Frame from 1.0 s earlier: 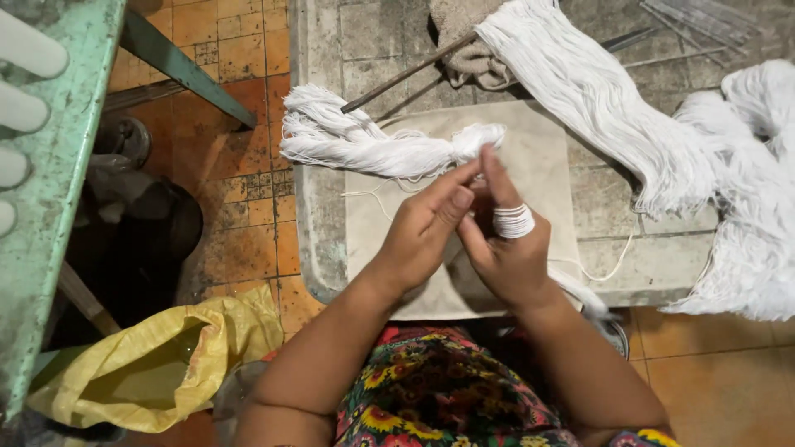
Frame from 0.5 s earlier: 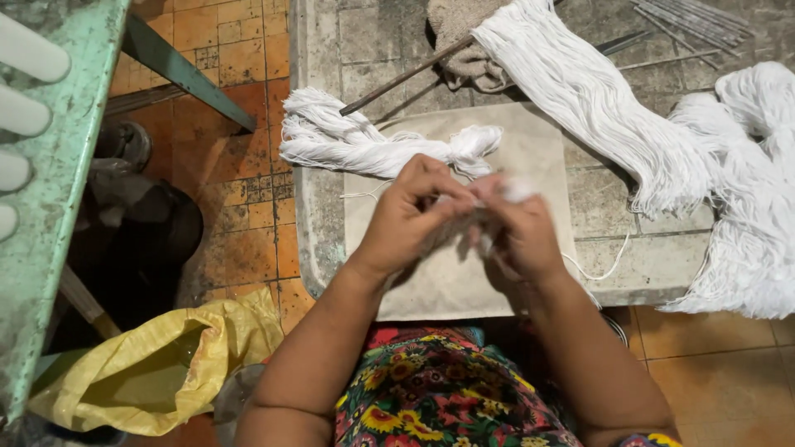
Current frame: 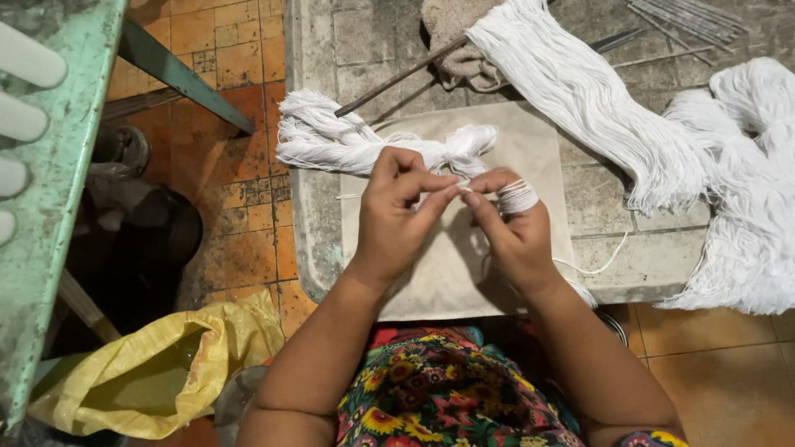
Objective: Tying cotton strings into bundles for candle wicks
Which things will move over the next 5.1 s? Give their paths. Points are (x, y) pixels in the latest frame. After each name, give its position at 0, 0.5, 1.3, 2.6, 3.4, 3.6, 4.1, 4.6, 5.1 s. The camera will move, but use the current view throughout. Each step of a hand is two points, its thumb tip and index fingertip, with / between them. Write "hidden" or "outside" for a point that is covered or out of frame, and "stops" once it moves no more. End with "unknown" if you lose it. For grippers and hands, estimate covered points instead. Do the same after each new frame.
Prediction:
thin bunch of white cotton strings: (514, 199) (529, 205) (504, 217) hidden (574, 199) (575, 200) (581, 204) outside (628, 295)
left hand: (458, 188)/(456, 177) (466, 201)/(464, 191) (469, 203)/(468, 194) (453, 199)/(458, 191) (453, 159)/(453, 137) (451, 159)/(451, 137) (448, 157)/(448, 144) (471, 168)/(471, 139) (435, 244)/(430, 258)
right hand: (466, 198)/(467, 193) (471, 200)/(476, 189) (526, 182)/(515, 199) unknown

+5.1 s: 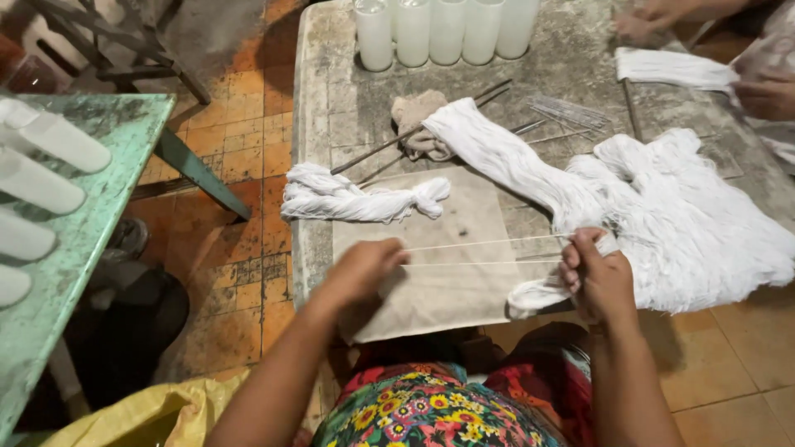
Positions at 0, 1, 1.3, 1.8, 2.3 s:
thin bunch of white cotton strings: (553, 286) (557, 287) (553, 287) (594, 283) (506, 278)
left hand: (408, 260)/(404, 271) (356, 257)/(352, 259) (374, 269)/(371, 266) (346, 258)/(344, 252) (440, 256)/(452, 238)
right hand: (578, 231)/(581, 243) (588, 243)/(590, 251) (578, 243)/(574, 252) (620, 248)/(648, 244) (446, 267)/(456, 223)

